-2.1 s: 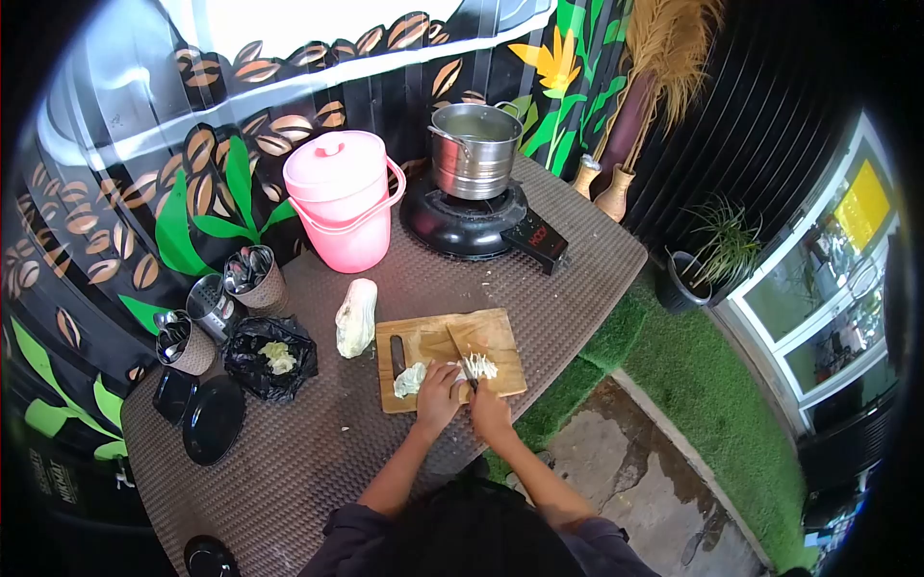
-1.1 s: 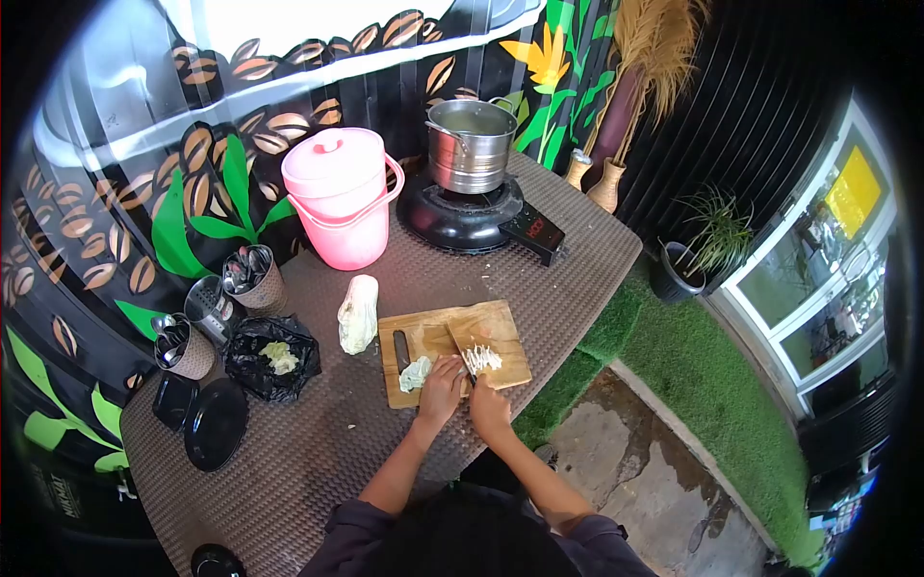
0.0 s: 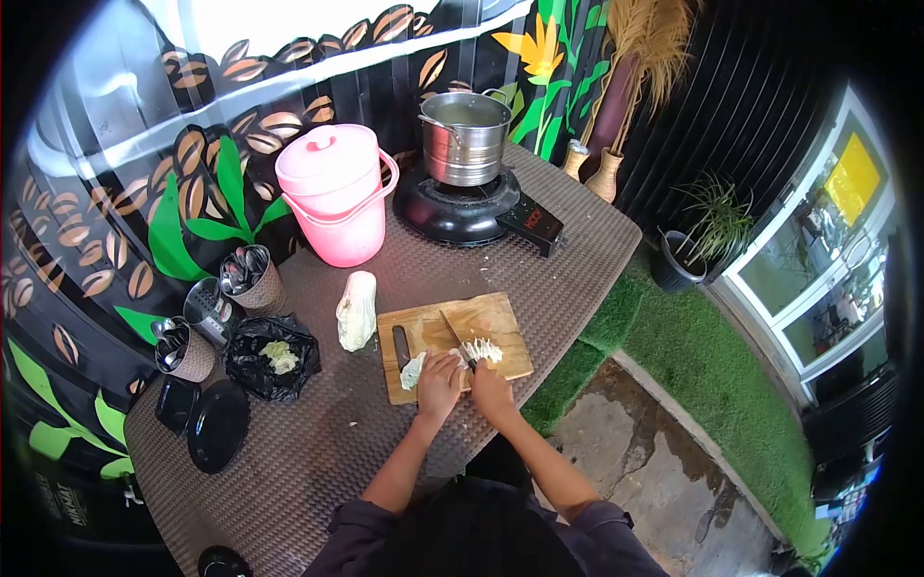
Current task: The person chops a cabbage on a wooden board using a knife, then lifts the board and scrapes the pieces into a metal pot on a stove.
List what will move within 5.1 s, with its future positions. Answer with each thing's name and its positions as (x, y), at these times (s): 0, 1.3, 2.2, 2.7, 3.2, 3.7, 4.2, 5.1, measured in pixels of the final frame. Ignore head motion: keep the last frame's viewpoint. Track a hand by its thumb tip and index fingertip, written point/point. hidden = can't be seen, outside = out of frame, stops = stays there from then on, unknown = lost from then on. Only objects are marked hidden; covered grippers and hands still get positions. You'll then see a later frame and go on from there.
kitchen knife with black handle: (456, 339) (454, 344) (453, 351) (473, 350) (467, 345) (474, 345) (466, 350) (466, 349)

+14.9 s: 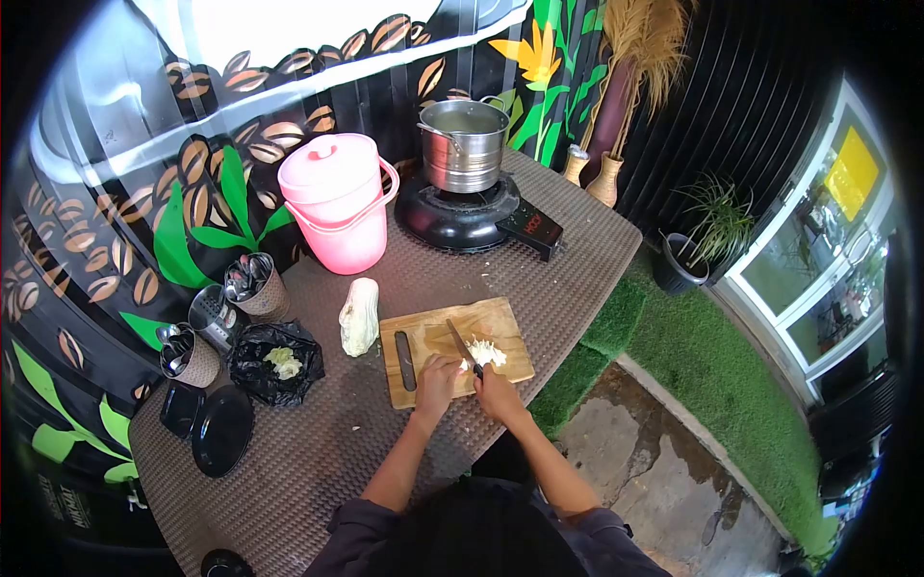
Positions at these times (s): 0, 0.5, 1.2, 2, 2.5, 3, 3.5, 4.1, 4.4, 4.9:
right hand: (476, 379)/(487, 374) (474, 385)/(485, 380) (474, 379)/(485, 374) (467, 377)/(480, 375) (469, 375)/(480, 372) (467, 384)/(479, 377) stops

